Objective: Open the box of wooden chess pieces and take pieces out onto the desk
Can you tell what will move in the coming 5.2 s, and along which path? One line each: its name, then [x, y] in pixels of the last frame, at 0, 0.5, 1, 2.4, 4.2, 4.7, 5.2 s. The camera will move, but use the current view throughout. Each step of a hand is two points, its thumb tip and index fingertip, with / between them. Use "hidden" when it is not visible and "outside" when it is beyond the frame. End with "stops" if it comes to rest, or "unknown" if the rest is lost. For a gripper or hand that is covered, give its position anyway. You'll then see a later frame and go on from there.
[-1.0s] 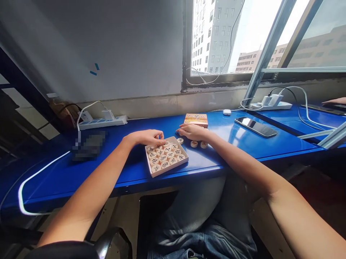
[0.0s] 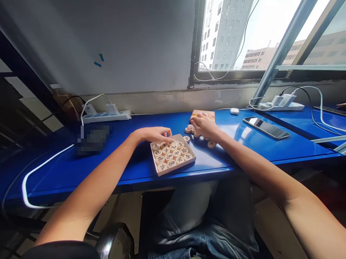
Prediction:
round wooden chess piece: hidden hidden hidden [200, 131] [193, 129] stops
right hand: [192, 121]/[190, 122] [203, 113]/[198, 114] [188, 128]/[191, 134] [203, 117]/[202, 127] [207, 119]/[206, 130] [212, 111]/[208, 123] [208, 119]/[213, 133]

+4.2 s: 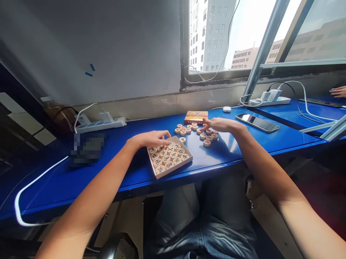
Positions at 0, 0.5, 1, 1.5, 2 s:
right hand: [201, 119]/[201, 130] [204, 111]/[203, 123] [201, 119]/[208, 133] [208, 113]/[203, 134] [204, 126]/[198, 135]

